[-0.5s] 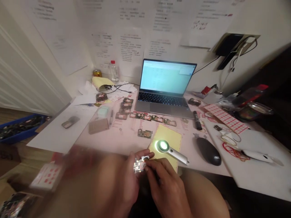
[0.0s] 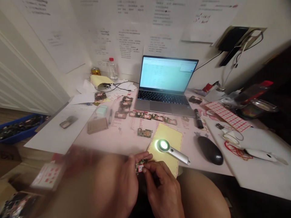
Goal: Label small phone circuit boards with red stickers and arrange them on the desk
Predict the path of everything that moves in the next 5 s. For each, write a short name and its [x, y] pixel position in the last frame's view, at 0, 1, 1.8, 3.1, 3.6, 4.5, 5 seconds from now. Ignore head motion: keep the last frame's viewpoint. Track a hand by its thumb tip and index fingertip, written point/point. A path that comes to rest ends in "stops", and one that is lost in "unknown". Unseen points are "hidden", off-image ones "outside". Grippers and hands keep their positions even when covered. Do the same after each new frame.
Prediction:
phone circuit board with silver shields: [141, 166] [141, 164] [140, 167] [138, 164] [143, 175] [152, 193] [159, 189]
small red-bordered sticker: [141, 168] [141, 166] [140, 167] [172, 174] outside hidden hidden
left hand: [136, 158]/[143, 156] [133, 154]/[145, 155] [144, 161]/[144, 158] [129, 145]/[144, 153] unknown
right hand: [148, 167]/[143, 168] [149, 166]/[144, 164] [149, 169]/[146, 163] [179, 179]/[176, 180] outside [206, 179]/[198, 176] [173, 174]/[161, 169]

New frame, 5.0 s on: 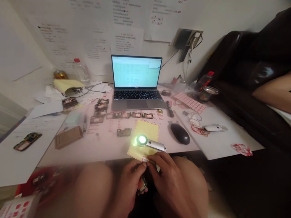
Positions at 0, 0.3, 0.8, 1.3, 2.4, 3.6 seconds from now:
phone circuit board with silver shields: [141, 185] [142, 186] [140, 185] [140, 193] [138, 203] [139, 194]
yellow sticker backing sheet: [144, 141] [144, 141] [146, 146] [146, 148] [146, 155] [146, 155]
small red-bordered sticker: [145, 160] [145, 160] [146, 168] [148, 173] [144, 203] [141, 195]
left hand: [150, 164]/[148, 164] [149, 162]/[147, 166] [138, 189]/[131, 175] [137, 166]/[137, 171] [135, 189]/[138, 183] [145, 196]/[145, 180]
right hand: [153, 167]/[143, 166] [152, 162]/[147, 166] [154, 174]/[146, 176] [159, 175]/[153, 180] [143, 201]/[148, 210] [147, 198]/[145, 209]

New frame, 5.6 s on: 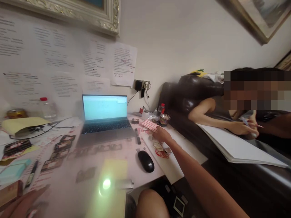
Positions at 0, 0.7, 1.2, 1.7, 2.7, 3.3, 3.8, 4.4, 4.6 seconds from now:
sheet of red-bordered stickers: [150, 125] [149, 120] [83, 162] [87, 164] [87, 183] outside outside outside outside
right hand: [152, 133]/[155, 130] [147, 129]/[151, 126] [98, 165]/[95, 162] [98, 169]/[104, 154] [97, 176]/[105, 161] [80, 192]/[76, 182] [84, 190]/[79, 182] [84, 189]/[76, 188] [82, 189]/[75, 191]

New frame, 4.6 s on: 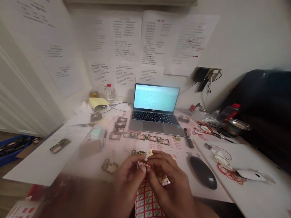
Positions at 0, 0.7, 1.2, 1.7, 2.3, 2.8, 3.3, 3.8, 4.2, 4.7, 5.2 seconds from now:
sheet of red-bordered stickers: [148, 197] [148, 198] [146, 198] [146, 201] [142, 205] [144, 202] [143, 208] [141, 211] [143, 209] outside outside
left hand: [144, 164]/[144, 161] [144, 162]/[143, 162] [143, 162]/[145, 161] [142, 163]/[145, 162] [138, 167]/[139, 166] [149, 172]/[152, 171] [144, 170]/[146, 172] [142, 171]/[138, 172] unknown
right hand: [150, 166]/[146, 165] [152, 165]/[148, 165] [150, 166]/[148, 163] [148, 168]/[145, 166] [145, 178]/[140, 175] [150, 166]/[148, 169] [152, 172]/[149, 174] [153, 177]/[148, 181] [153, 176]/[149, 179] [151, 187]/[147, 189] [154, 193]/[149, 196]

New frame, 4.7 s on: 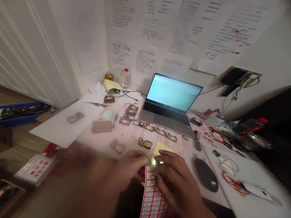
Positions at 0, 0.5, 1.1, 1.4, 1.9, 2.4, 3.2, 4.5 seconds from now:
phone circuit board with copper patch: [145, 144] [145, 144] [145, 144] [145, 144] [145, 144] [146, 141] [154, 148] [152, 149]
sheet of red-bordered stickers: [153, 197] [150, 195] [148, 194] [153, 190] [170, 191] [141, 183] [138, 182] [140, 179]
small red-bordered sticker: hidden hidden [154, 164] [158, 157] [162, 132] [160, 139] [155, 154] [151, 151]
left hand: [145, 159]/[142, 159] [148, 177]/[145, 164] [153, 158]/[148, 162] [165, 172]/[159, 157] [158, 186]/[158, 187] [145, 151]/[145, 149] [152, 147]/[148, 149] [153, 146]/[150, 149]
right hand: [158, 170]/[154, 171] [160, 176]/[156, 177] [162, 167]/[158, 170] [165, 160]/[162, 164] [161, 143]/[164, 136] [154, 146]/[149, 132] [160, 150]/[157, 157] [157, 150]/[154, 153]

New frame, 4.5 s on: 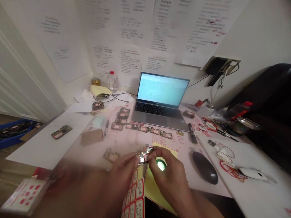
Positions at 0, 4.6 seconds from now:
sheet of red-bordered stickers: [135, 194] [113, 201]
lighted handheld magnifier: [161, 165] [169, 158]
left hand: [145, 153]/[143, 156] [114, 162]/[107, 152]
right hand: [151, 155]/[149, 159] [166, 162]/[169, 163]

